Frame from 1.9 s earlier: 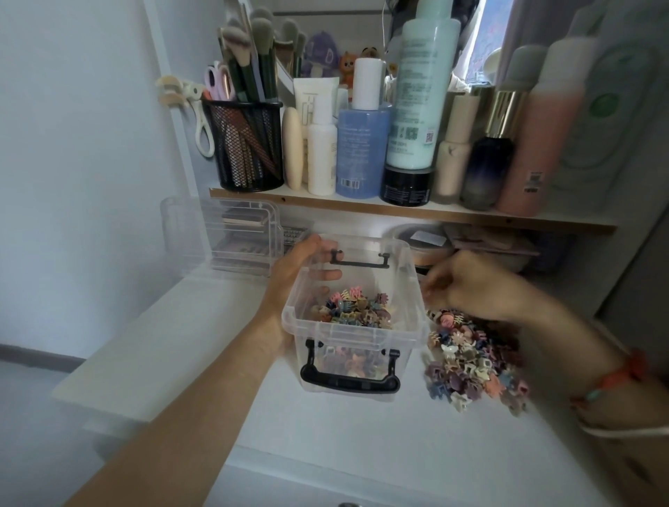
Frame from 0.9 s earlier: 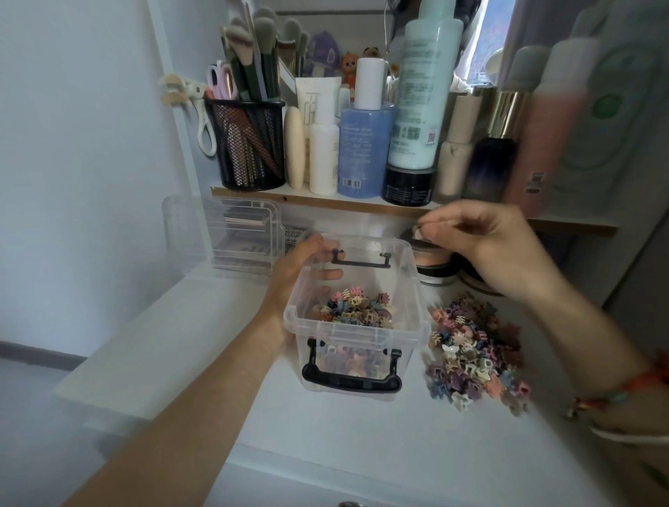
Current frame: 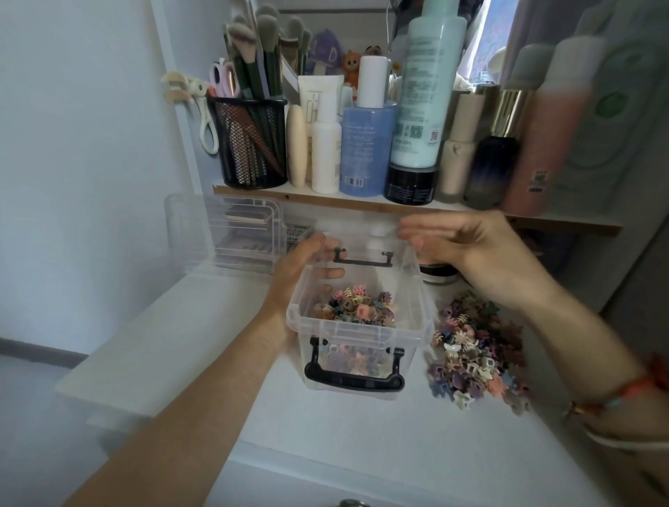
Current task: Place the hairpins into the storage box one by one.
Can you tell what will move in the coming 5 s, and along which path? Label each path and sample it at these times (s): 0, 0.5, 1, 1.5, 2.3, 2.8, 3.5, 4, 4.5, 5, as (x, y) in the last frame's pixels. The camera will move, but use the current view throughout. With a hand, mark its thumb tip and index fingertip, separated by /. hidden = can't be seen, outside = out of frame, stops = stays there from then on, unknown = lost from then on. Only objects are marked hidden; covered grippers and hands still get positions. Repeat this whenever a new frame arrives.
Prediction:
pink mini hair clip: hidden (447, 317) (386, 281) hidden hidden hidden hidden hidden hidden hidden
white mini hair clip: hidden hidden hidden hidden hidden hidden hidden (465, 313) (465, 313) (406, 244)
right hand: (406, 239)/(394, 211) (438, 297)/(428, 307) (402, 231)/(395, 225) (427, 283)/(424, 290) (433, 321)/(433, 323) (436, 255)/(428, 255) (414, 236)/(409, 223) (455, 291)/(443, 297) (462, 265)/(446, 268) (417, 237)/(408, 226)

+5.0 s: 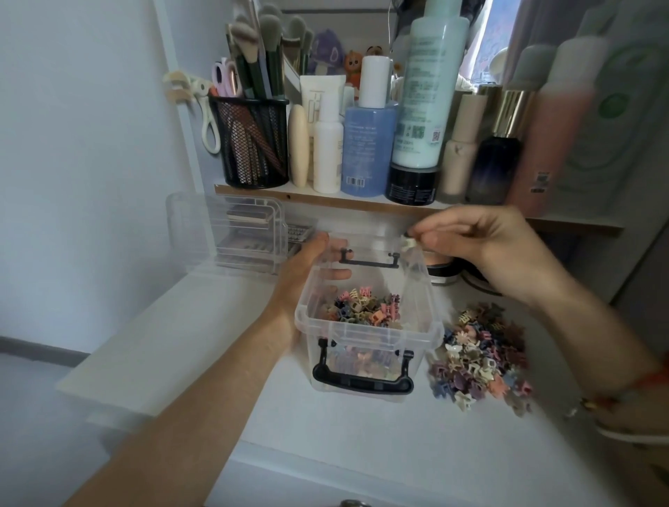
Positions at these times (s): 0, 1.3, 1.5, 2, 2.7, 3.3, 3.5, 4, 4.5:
white flower hair clip: hidden hidden (440, 298) (377, 305) (377, 305) (377, 305) (377, 305) hidden hidden
pale green mini hair clip: hidden (454, 309) (454, 309) (454, 309) (399, 256) hidden hidden hidden hidden
cream mini claw clip: hidden hidden hidden hidden hidden (456, 323) (428, 231) (365, 294) (365, 294)
right hand: (419, 237)/(410, 226) (448, 297)/(439, 300) (442, 294)/(431, 299) (426, 240)/(425, 228) (413, 229)/(414, 227) (443, 314)/(444, 317) (426, 230)/(424, 225) (450, 319)/(448, 317) (409, 239)/(411, 235)

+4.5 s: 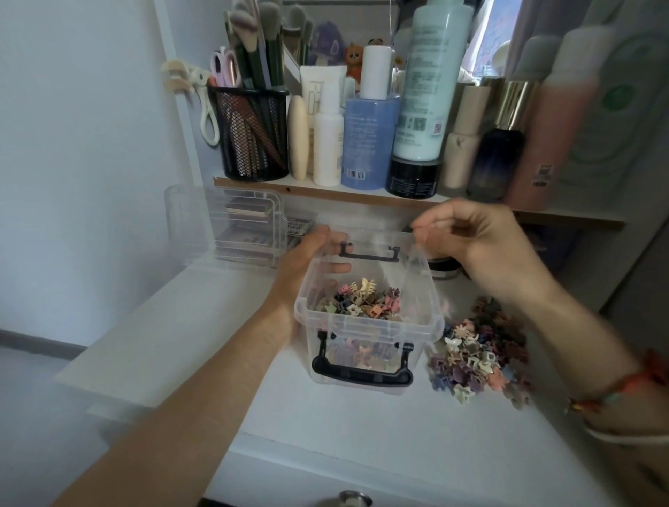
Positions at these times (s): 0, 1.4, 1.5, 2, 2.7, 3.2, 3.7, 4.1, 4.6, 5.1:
clear plastic storage box: (369, 306) (369, 307) (368, 306) (349, 306) (357, 308) stops
peach mini hair clip: hidden (421, 364) (421, 364) (425, 219) hidden hidden hidden hidden hidden hidden
light pink mini hair clip: hidden hidden hidden hidden hidden (445, 318) (435, 283) hidden hidden hidden
light blue mini hair clip: hidden hidden hidden hidden hidden hidden hidden hidden (428, 242) (364, 287)
right hand: (409, 232)/(412, 228) (421, 246)/(421, 247) (422, 312)/(414, 312) (412, 233)/(408, 210) (420, 271)/(417, 269) (440, 293)/(435, 290) (426, 278)/(418, 282) (420, 270)/(419, 270) (425, 239)/(425, 234) (446, 345)/(436, 344)

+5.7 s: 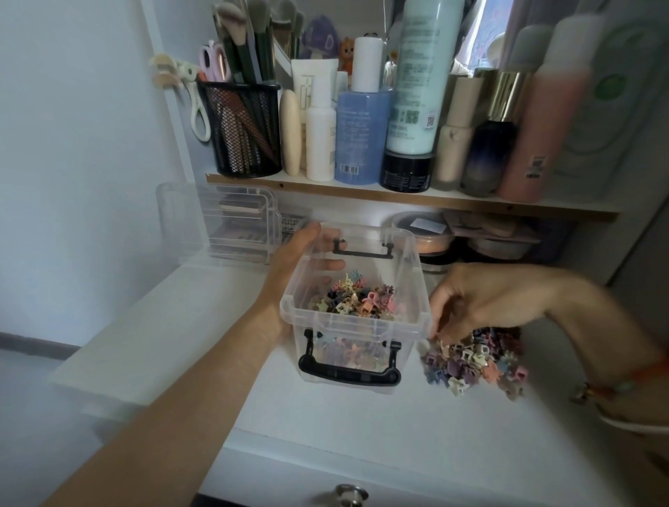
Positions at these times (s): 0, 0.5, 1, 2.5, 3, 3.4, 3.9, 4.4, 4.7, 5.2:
clear plastic storage box: (355, 304) (355, 304) (357, 303) (375, 297) (375, 301) (375, 302) (377, 302) stops
dark striped mini hair clip: hidden hidden hidden hidden (453, 229) (386, 290) (386, 290) hidden hidden hidden
left hand: (321, 222)/(344, 237) (320, 221)/(344, 235) (321, 221)/(345, 235) (344, 217)/(365, 233) stops
right hand: (431, 345)/(421, 346) (422, 242)/(414, 229) (430, 347)/(424, 346) (465, 253)/(459, 256) (449, 226)/(446, 221) (453, 279)/(451, 279) (413, 222)/(406, 216) (466, 293)/(460, 299) (465, 297)/(455, 297) (427, 213)/(421, 201)

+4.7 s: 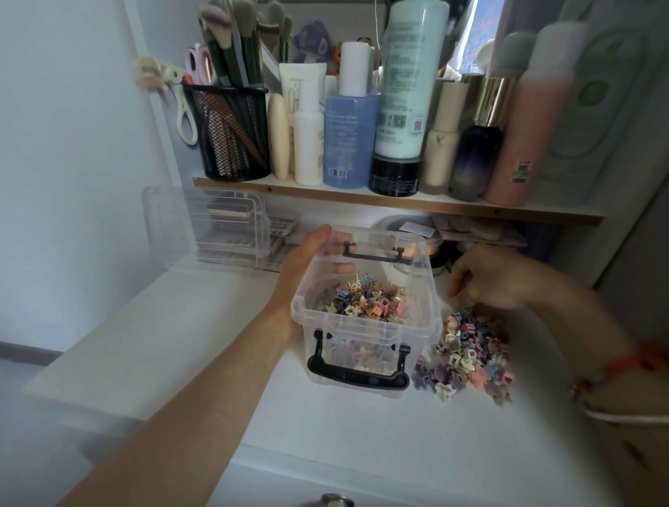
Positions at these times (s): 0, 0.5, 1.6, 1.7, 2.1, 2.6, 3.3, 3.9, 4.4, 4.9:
right hand: (454, 301)/(444, 301) (413, 218)/(407, 206) (415, 228)/(402, 209) (423, 243)/(420, 245) (431, 300)/(431, 303) (428, 291)/(427, 290) (410, 238)/(390, 229) (434, 343)/(424, 341) (435, 244)/(432, 239) (448, 309)/(456, 307)

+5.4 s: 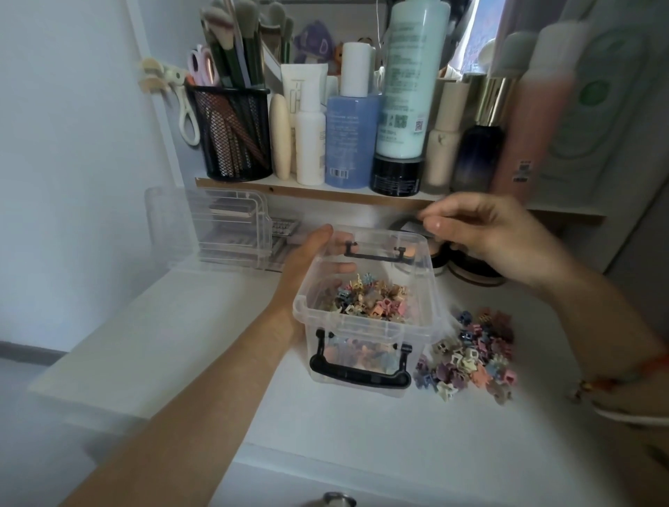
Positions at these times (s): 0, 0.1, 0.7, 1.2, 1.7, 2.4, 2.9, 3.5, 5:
dark blue mini hair clip: (464, 318) (464, 318) (403, 245) (371, 299) hidden hidden hidden hidden hidden
right hand: (416, 224)/(411, 222) (432, 248)/(433, 252) (412, 230)/(400, 229) (465, 314)/(480, 316) (422, 231)/(405, 206) (460, 258)/(454, 249) (489, 291)/(465, 290) (446, 251)/(428, 236) (455, 322)/(446, 318)

